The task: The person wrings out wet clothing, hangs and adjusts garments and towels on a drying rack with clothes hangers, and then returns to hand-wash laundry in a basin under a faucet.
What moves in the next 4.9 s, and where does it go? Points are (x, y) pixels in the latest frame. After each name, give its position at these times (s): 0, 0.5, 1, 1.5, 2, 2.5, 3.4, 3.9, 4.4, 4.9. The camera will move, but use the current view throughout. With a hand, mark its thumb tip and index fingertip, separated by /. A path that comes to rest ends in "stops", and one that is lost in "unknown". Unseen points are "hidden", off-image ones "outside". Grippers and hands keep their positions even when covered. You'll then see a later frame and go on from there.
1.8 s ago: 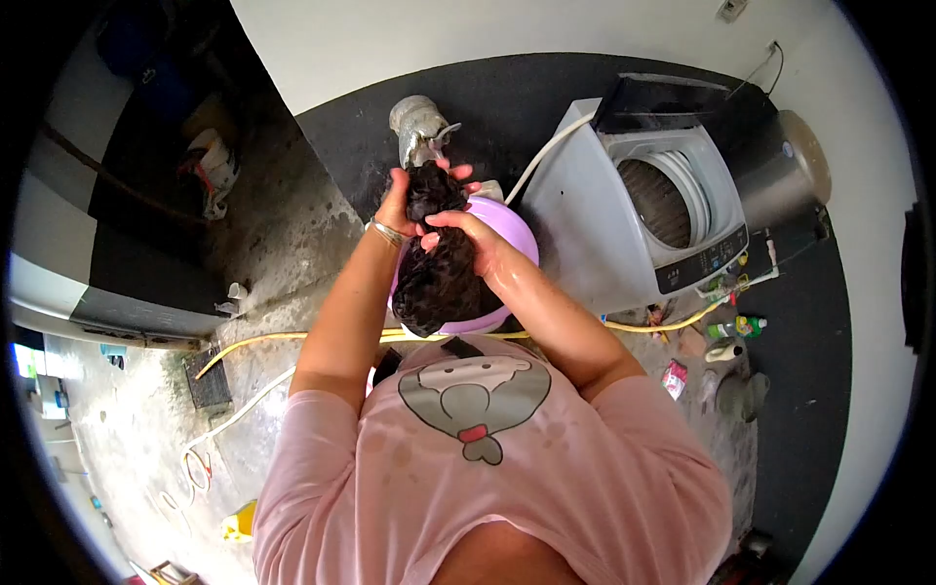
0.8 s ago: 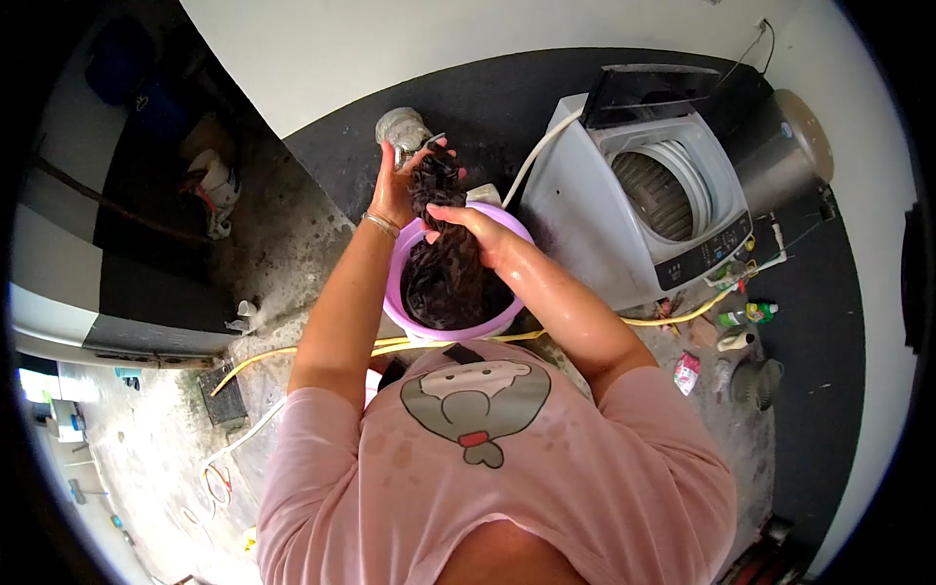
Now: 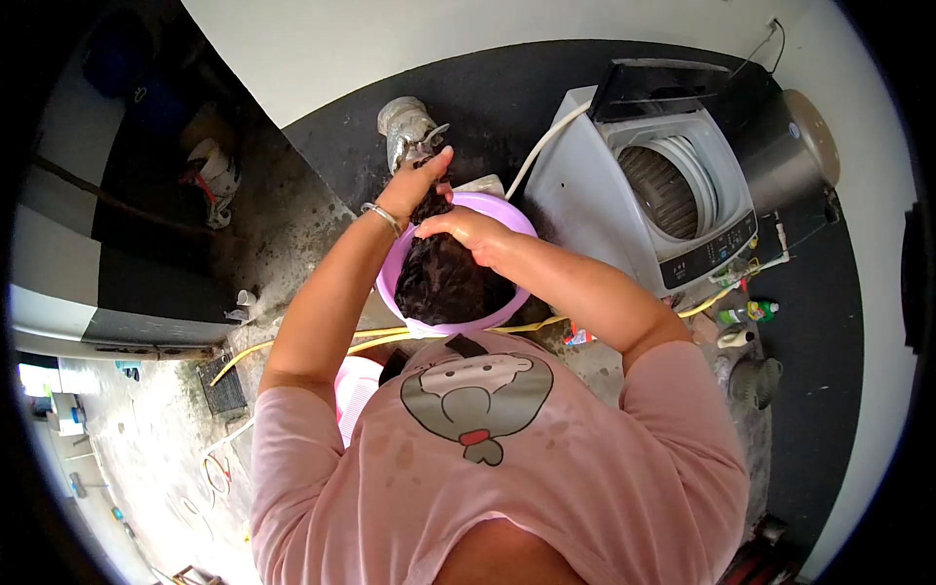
dark leopard-print garment: (437, 260) (439, 259) (459, 214) (462, 187) (450, 220) (424, 261) (439, 268) (406, 291) (404, 311) (426, 296)
left hand: (451, 149)/(445, 169) (452, 170)/(442, 185) (415, 232)/(404, 177) (435, 206)/(449, 214) (399, 200)/(425, 193) (440, 201)/(450, 206) (439, 179)/(433, 194) (336, 180)/(417, 181) (393, 211)/(411, 212) (433, 215)/(440, 209)
right hand: (419, 232)/(414, 224) (414, 228)/(429, 206) (476, 186)/(462, 193) (424, 215)/(424, 213) (473, 182)/(464, 195) (418, 245)/(416, 225) (428, 266)/(433, 218) (378, 244)/(364, 274) (379, 290)/(378, 294) (392, 276)/(395, 254)

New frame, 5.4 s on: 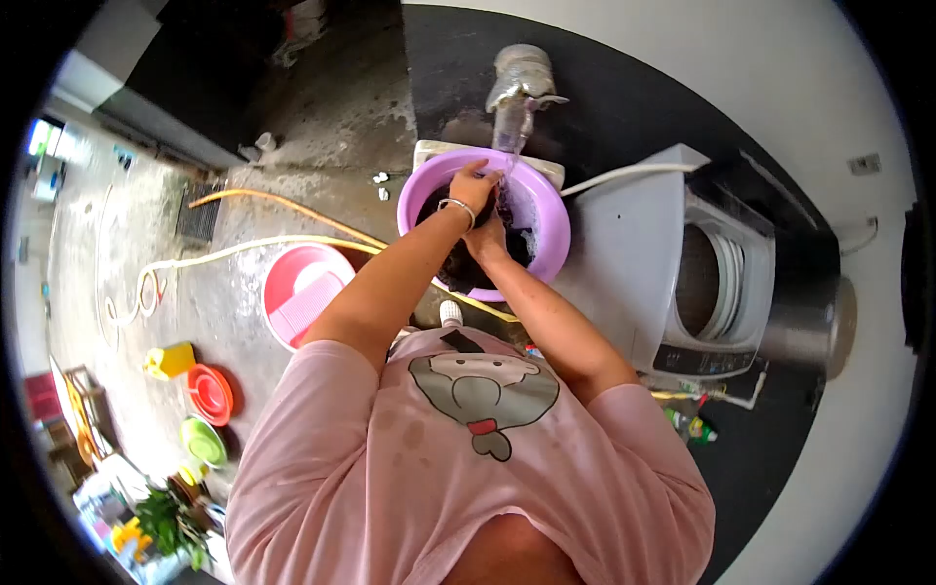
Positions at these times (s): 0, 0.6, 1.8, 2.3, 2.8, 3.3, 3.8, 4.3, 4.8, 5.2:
dark leopard-print garment: (465, 249) (335, 266) (121, 386) (73, 370) (64, 337) (56, 332) (41, 330) (50, 369) (52, 383) (55, 400)
left hand: (497, 174)/(485, 163) (343, 304)/(328, 275) (142, 424)/(142, 416) (72, 383)/(71, 373) (91, 369)/(102, 368) (55, 339)/(54, 331) (41, 330)/(40, 329) (49, 381)/(50, 384) (56, 398)/(57, 399) (58, 411)/(59, 412)
right hand: (449, 223)/(477, 189) (348, 241)/(345, 238) (80, 313)/(76, 319) (65, 359)/(60, 342) (37, 315)/(37, 317) (55, 310)/(53, 313) (38, 326)/(39, 326) (43, 359)/(41, 359) (47, 377)/(47, 378) (51, 398)/(51, 398)

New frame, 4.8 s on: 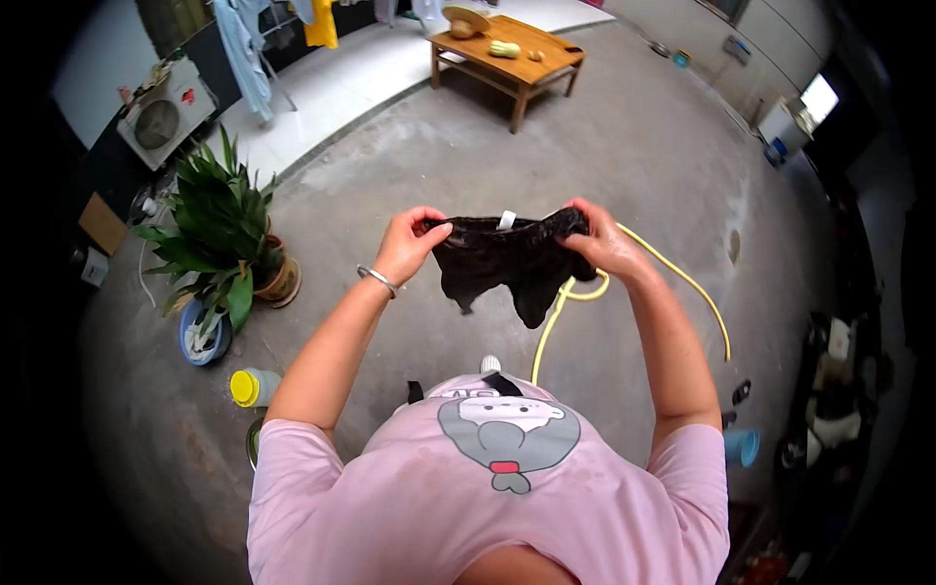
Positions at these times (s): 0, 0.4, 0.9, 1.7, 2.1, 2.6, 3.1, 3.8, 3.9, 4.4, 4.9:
dark leopard-print garment: (512, 260) (480, 147) (425, 75) (408, 22) outside outside outside (316, 7) (309, 13) (292, 23) (293, 19)
left hand: (449, 228)/(445, 225) (437, 137)/(433, 136) (399, 84)/(400, 86) (370, 13)/(372, 12) outside outside outside (297, 7)/(298, 6) (289, 13)/(290, 13) (272, 17)/(272, 20) (268, 5)/(265, 11)
right hand: (560, 238)/(558, 224) (505, 110)/(506, 102) (441, 46)/(442, 41) (429, 15)/(431, 16) outside outside outside outside outside outside outside

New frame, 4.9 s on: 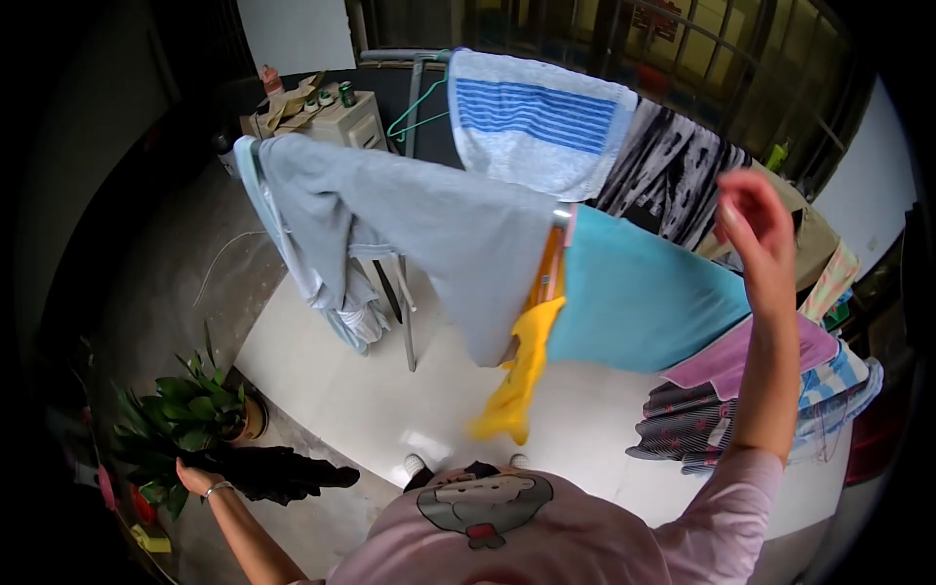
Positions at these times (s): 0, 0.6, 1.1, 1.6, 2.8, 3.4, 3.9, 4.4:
dark leopard-print garment: (272, 474) (208, 404) (218, 362) (213, 342) (251, 311) (337, 336) (401, 366) (372, 399)
green wire hanger: (420, 114) (379, 109) (422, 105) (427, 96) (400, 344) (465, 437) (489, 463) (467, 429)
left hand: (175, 458)/(177, 451) (168, 394)/(169, 395) (172, 364)/(172, 363) (180, 338)/(180, 340) (261, 274)/(264, 272) (353, 284)/(357, 280) (422, 299)/(422, 296) (430, 381)/(429, 367)
right hand: (726, 207)/(720, 182) (375, 104)/(397, 95) (390, 119)/(420, 113) (421, 92)/(427, 92) (297, 347)/(305, 339) (446, 500)/(427, 496) (510, 518)/(479, 537) (452, 456)/(438, 478)

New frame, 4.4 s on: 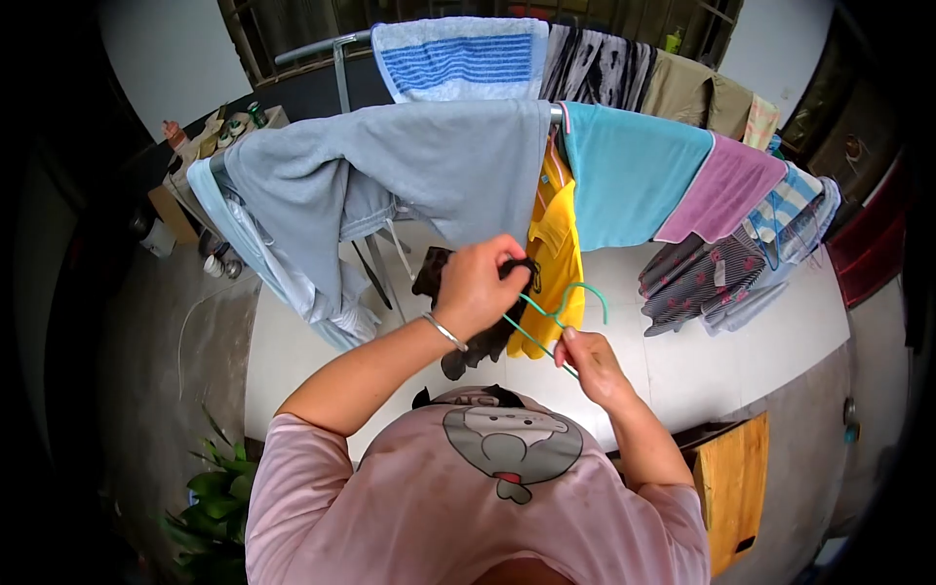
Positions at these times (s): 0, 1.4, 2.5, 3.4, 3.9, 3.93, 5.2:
dark leopard-print garment: (471, 322) (438, 332) (451, 347) (514, 355) (504, 365) (503, 366) (525, 373)
green wire hanger: (553, 319) (515, 299) (493, 304) (518, 282) (553, 306) (553, 305) (564, 328)
left hand: (522, 270)/(513, 262) (421, 279)/(430, 269) (444, 284)/(452, 273) (457, 269)/(469, 257) (437, 269)/(446, 260) (438, 267)/(448, 258) (477, 280)/(479, 273)
right hand: (571, 329)/(562, 367) (486, 375)/(494, 362) (535, 366)/(529, 330) (624, 339)/(634, 312) (631, 358)/(641, 370) (633, 356)/(642, 369) (685, 414)/(682, 409)

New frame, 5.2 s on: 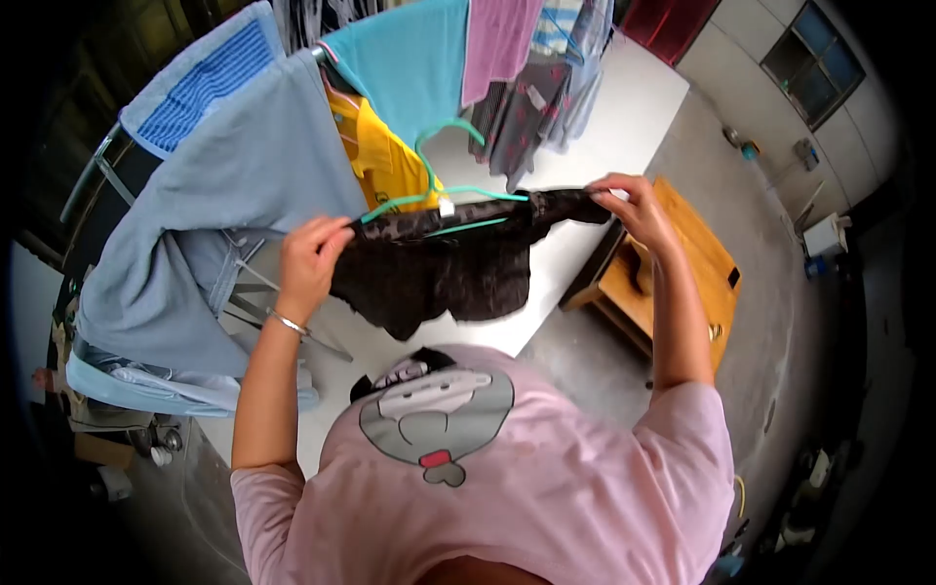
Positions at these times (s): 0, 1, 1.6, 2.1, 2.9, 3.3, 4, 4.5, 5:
dark leopard-print garment: (446, 266) (409, 284) (456, 264) (471, 269) (493, 247) (566, 229) (634, 213) (629, 180) (631, 198)
green wire hanger: (445, 205) (414, 225) (511, 173) (583, 197) (594, 197) (635, 208) (690, 202) (678, 179) (685, 193)
grey-blue sweatpants: (219, 205) (219, 205) (219, 205) (219, 205) (205, 229) (236, 183) stops
turquoise towel: (404, 70) (404, 70) (404, 70) (404, 70) (404, 70) (404, 70) (410, 60) (421, 51) (425, 63)
left hand: (345, 227)/(342, 221) (332, 240)/(332, 234) (366, 265)/(359, 256) (330, 233)/(323, 224) (159, 256)/(159, 258) (266, 223)/(233, 214) (339, 26)/(318, 35) outside outside
right hand: (598, 196)/(591, 195) (503, 226)/(503, 234) (590, 209)/(584, 214) (659, 257)/(651, 244) (665, 242)/(658, 231) (696, 244)/(687, 242) (731, 235)/(726, 233) (717, 213)/(715, 207) (718, 228)/(715, 226)

